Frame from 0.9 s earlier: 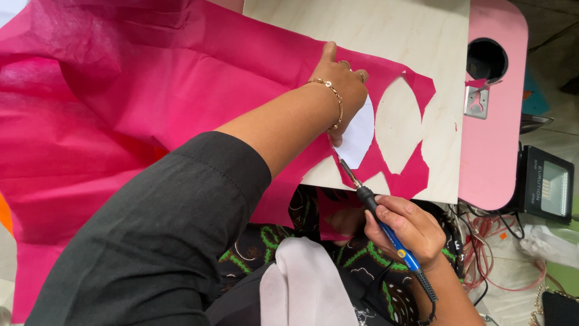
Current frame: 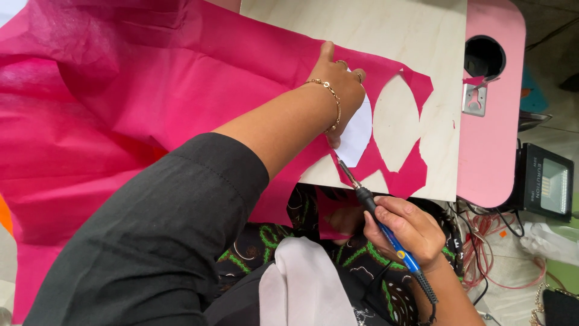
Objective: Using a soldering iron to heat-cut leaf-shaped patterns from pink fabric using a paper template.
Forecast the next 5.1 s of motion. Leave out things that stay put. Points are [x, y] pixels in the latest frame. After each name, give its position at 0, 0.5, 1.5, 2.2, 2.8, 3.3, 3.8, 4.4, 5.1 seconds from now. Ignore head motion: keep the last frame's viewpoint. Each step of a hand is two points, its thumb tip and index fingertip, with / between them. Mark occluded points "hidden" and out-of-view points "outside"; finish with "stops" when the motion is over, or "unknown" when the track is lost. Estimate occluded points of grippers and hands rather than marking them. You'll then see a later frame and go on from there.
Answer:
blue and black soldering iron: [379, 220] [379, 219] [384, 226] [389, 230] [391, 230] [392, 230] [396, 226] [403, 218] [406, 216]
left hand: [333, 151]/[344, 107] [333, 150]/[343, 107] [339, 153]/[348, 105] [339, 152]/[347, 107] [328, 139]/[346, 118] [340, 152]/[350, 117] [343, 162]/[351, 118] stops
right hand: [364, 214]/[378, 213] [365, 214]/[380, 212] [371, 219]/[383, 219] [375, 224]/[388, 224] [377, 224]/[389, 223] [379, 224]/[391, 223] [381, 222]/[395, 220] [389, 212]/[403, 212] [391, 211]/[407, 212]

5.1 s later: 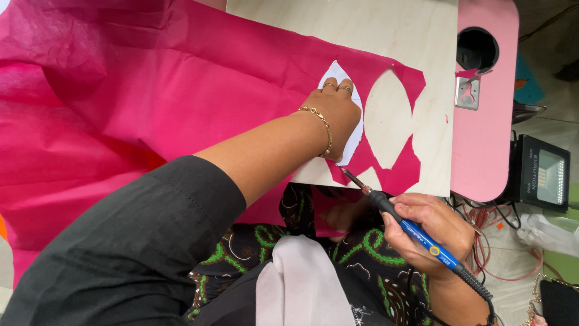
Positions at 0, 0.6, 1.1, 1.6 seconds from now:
left hand: [336, 160]/[344, 118] [329, 149]/[341, 122] stops

